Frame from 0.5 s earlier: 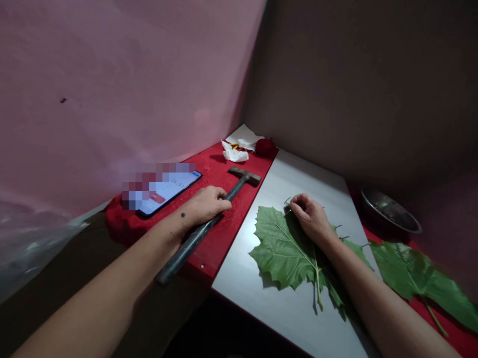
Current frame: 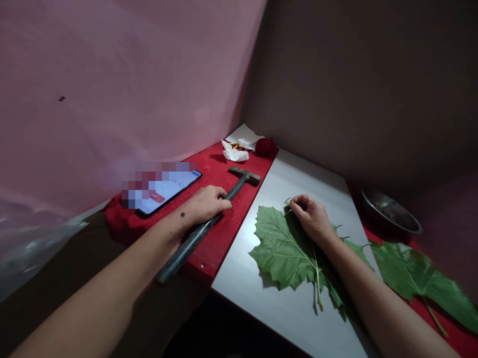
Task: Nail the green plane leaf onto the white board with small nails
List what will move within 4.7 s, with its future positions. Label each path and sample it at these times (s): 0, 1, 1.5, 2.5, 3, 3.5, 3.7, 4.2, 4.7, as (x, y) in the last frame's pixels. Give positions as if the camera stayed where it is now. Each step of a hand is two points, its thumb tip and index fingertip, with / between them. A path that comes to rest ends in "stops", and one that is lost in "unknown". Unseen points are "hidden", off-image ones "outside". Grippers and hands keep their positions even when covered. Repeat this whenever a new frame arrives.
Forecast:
hammer with dark handle: (223, 203) (223, 203) (222, 203) (240, 198) (229, 196) (225, 203) stops
left hand: (228, 206)/(226, 209) (229, 206)/(226, 208) (229, 207)/(227, 209) (248, 210)/(247, 196) (237, 206)/(236, 198) (232, 208)/(231, 206) stops

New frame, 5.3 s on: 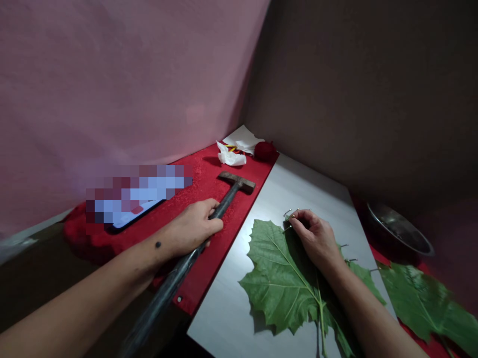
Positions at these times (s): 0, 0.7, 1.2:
left hand: (221, 223)/(222, 221) (222, 225)/(223, 221) (230, 224)/(229, 207)

